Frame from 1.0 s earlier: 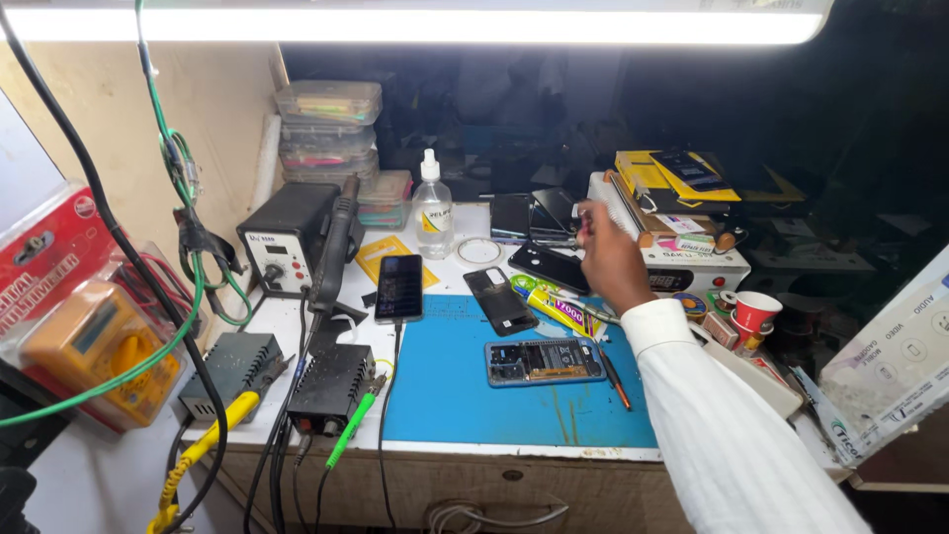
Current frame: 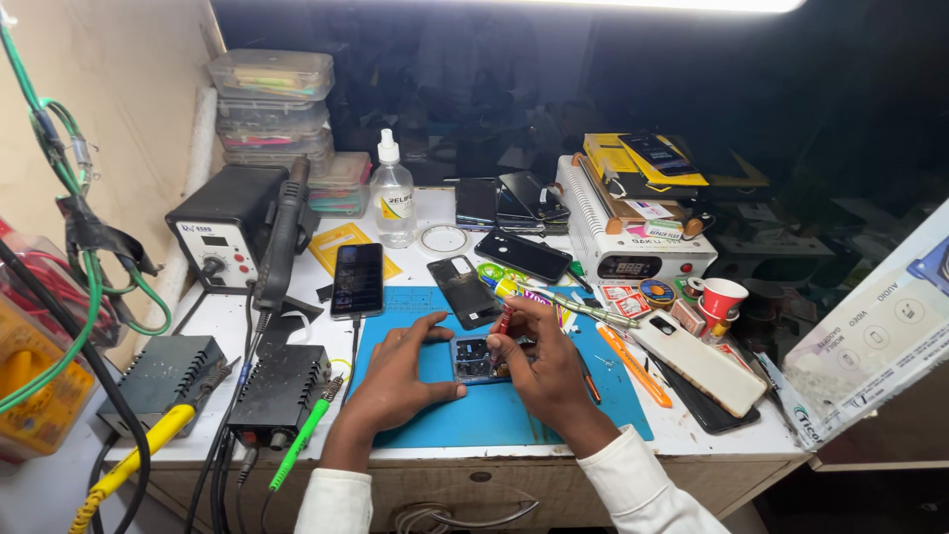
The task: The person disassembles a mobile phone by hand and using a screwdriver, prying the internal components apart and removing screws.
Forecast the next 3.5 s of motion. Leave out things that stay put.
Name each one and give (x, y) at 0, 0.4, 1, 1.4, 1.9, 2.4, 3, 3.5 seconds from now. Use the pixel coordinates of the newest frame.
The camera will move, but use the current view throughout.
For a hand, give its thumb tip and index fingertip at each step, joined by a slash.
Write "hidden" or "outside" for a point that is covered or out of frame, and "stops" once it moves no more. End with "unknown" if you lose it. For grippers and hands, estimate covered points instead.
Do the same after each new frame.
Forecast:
small red screwdriver: (501, 329) (504, 324) (538, 304) (508, 337) (493, 344) (501, 336) (487, 335) (538, 332)
left hand: (463, 399)/(442, 313) (462, 398)/(448, 332) (463, 394)/(452, 325) (461, 391)/(451, 332) (463, 393)/(455, 343) (463, 395)/(457, 354) (464, 396)/(456, 353) (455, 381)/(447, 329)
right hand: (493, 341)/(506, 303) (496, 337)/(515, 299) (531, 315)/(567, 275) (499, 350)/(505, 342) (488, 362)/(499, 364) (491, 360)/(494, 372) (473, 358)/(468, 371) (528, 392)/(532, 328)

